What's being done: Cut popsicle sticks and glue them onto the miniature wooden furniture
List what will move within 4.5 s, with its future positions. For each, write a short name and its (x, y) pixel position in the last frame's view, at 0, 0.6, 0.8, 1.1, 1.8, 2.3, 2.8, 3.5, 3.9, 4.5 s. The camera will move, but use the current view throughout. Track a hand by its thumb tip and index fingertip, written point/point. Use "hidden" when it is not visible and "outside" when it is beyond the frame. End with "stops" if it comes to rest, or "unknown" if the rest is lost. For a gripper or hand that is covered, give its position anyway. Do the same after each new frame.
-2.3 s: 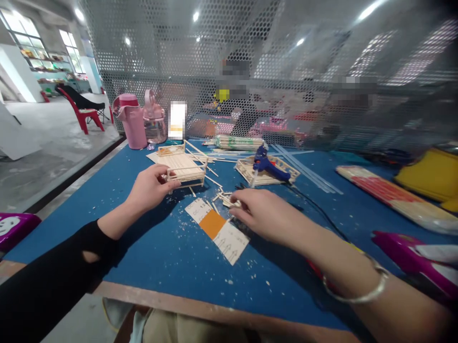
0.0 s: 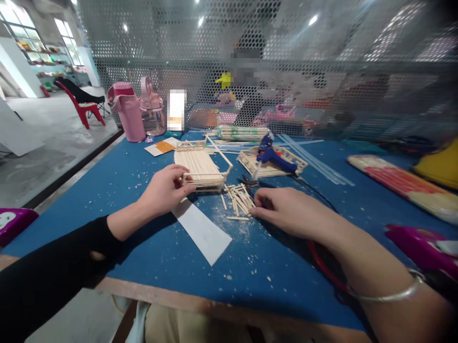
miniature wooden stick bed: (200, 167) (202, 166) (199, 163) (196, 160) (193, 161) (199, 159) (202, 159) (195, 165) (193, 161) (191, 164)
left hand: (192, 187)/(190, 186) (191, 184)/(189, 186) (185, 174)/(184, 169) (201, 174)/(192, 163) (206, 173)/(206, 172) (205, 171)/(208, 172) (206, 172)/(206, 178) (133, 136)/(136, 142) (187, 171)/(185, 168) (191, 182)/(190, 177)
right hand: (253, 205)/(261, 210) (226, 188)/(221, 177) (218, 179)/(216, 174) (209, 175)/(207, 169) (203, 185)/(205, 179) (202, 182)/(199, 178) (205, 183)/(200, 185) (204, 182)/(207, 185) (211, 176)/(205, 169) (221, 200)/(227, 207)

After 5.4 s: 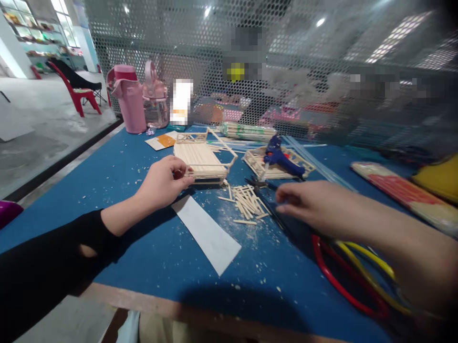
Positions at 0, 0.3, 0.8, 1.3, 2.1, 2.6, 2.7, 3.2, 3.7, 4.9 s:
miniature wooden stick bed: (201, 161) (196, 155) (197, 157) (197, 157) (193, 149) (201, 160) (202, 159) (206, 162) (204, 153) (204, 153)
short thin wooden stick: hidden hidden hidden hidden hidden hidden hidden (237, 185) (216, 187) (240, 170)
left hand: (191, 178)/(189, 178) (188, 173)/(186, 173) (188, 178)/(187, 178) (189, 179)/(187, 179) (186, 167)/(184, 167) (191, 177)/(190, 177) (193, 180)/(191, 179) (198, 182)/(199, 179) (215, 189)/(213, 190) (253, 166)/(239, 167)
right hand: (276, 201)/(278, 206) (271, 215)/(283, 223) (284, 214)/(291, 224) (253, 187)/(248, 189) (247, 194)/(235, 196) (234, 181)/(230, 185) (233, 182)/(229, 185) (246, 180)/(249, 187) (221, 186)/(215, 188) unknown

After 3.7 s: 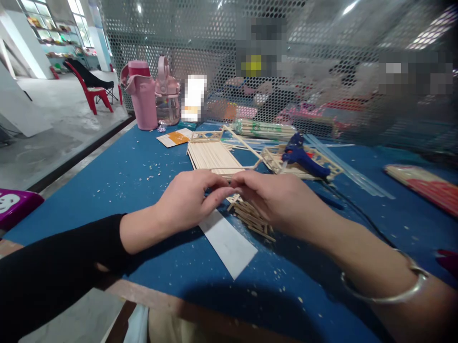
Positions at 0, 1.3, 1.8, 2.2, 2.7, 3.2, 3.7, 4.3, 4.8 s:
scissors with red and yellow handles: hidden hidden (334, 159) (340, 176) (320, 177) (280, 204) (281, 205) (275, 202) (314, 189)
short thin wooden stick: (230, 187) (260, 170) (266, 181) (263, 192) (259, 193) (244, 160) (253, 163) (257, 168) (264, 182)
left hand: (230, 190)/(227, 190) (276, 165)/(258, 166) (270, 184)/(266, 182) (265, 196)/(257, 201) (257, 188)/(252, 201) (245, 153)/(241, 174) (262, 161)/(252, 179) (257, 166)/(255, 181) (261, 181)/(259, 192)

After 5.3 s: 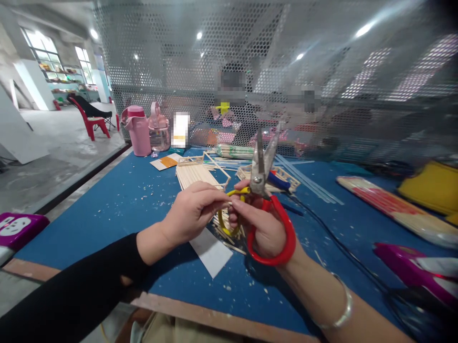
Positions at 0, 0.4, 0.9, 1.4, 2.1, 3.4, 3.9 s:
scissors with red and yellow handles: (260, 196) (259, 196) (254, 198) (261, 196) (286, 185) (236, 212) (238, 213)
short thin wooden stick: (229, 202) (229, 201) (236, 197) (227, 201) (207, 188) (221, 198) (222, 197)
left hand: (227, 202)/(233, 204) (233, 201)/(235, 203) (232, 206)/(235, 197) (226, 204)/(228, 202) (207, 186)/(205, 193) (229, 194)/(226, 197) (232, 194)/(233, 202)
right hand: (233, 199)/(235, 187) (231, 201)/(236, 186) (228, 202)/(236, 188) (236, 197)/(241, 185) (277, 181)/(263, 172) (212, 241)/(218, 195) (216, 227)/(219, 198)

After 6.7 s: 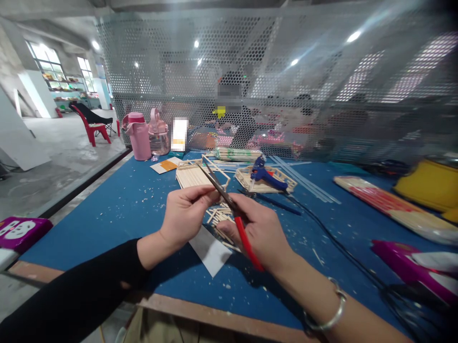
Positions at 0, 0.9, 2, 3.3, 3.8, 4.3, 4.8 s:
scissors with red and yellow handles: (233, 212) (262, 197) (236, 214) (236, 211) stops
short thin wooden stick: (218, 191) (228, 207) (218, 191) (218, 198) (218, 199) (217, 199) (214, 196)
left hand: (220, 192)/(223, 191) (236, 206)/(230, 215) (222, 189)/(219, 197) (224, 195)/(220, 202) (224, 196)/(221, 200) (222, 194)/(216, 208) (220, 190)/(219, 198)
right hand: (214, 221)/(216, 199) (231, 203)/(238, 188) (214, 234)/(212, 198) (217, 246)/(218, 196) (219, 250)/(218, 195) (215, 241)/(220, 202) (217, 220)/(217, 200)

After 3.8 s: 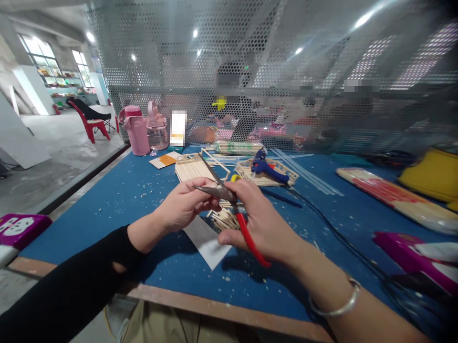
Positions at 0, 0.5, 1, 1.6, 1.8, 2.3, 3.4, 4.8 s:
scissors with red and yellow handles: (235, 205) (236, 205) (232, 205) (240, 200) (233, 204) (234, 206) (233, 204) (255, 186)
short thin wooden stick: (217, 191) (216, 192) (213, 189) (215, 182) (214, 191) (215, 189) (216, 188) (226, 190)
left hand: (223, 188)/(221, 193) (221, 186)/(215, 201) (219, 183)/(218, 191) (218, 178)/(211, 191) (221, 183)/(210, 197) (222, 183)/(213, 196) (220, 182)/(210, 196) (224, 191)/(226, 193)
right hand: (219, 243)/(217, 188) (214, 234)/(219, 194) (216, 213)/(217, 193) (217, 212)/(220, 188) (213, 221)/(217, 191) (215, 231)/(212, 192) (214, 217)/(214, 193) (230, 190)/(231, 176)

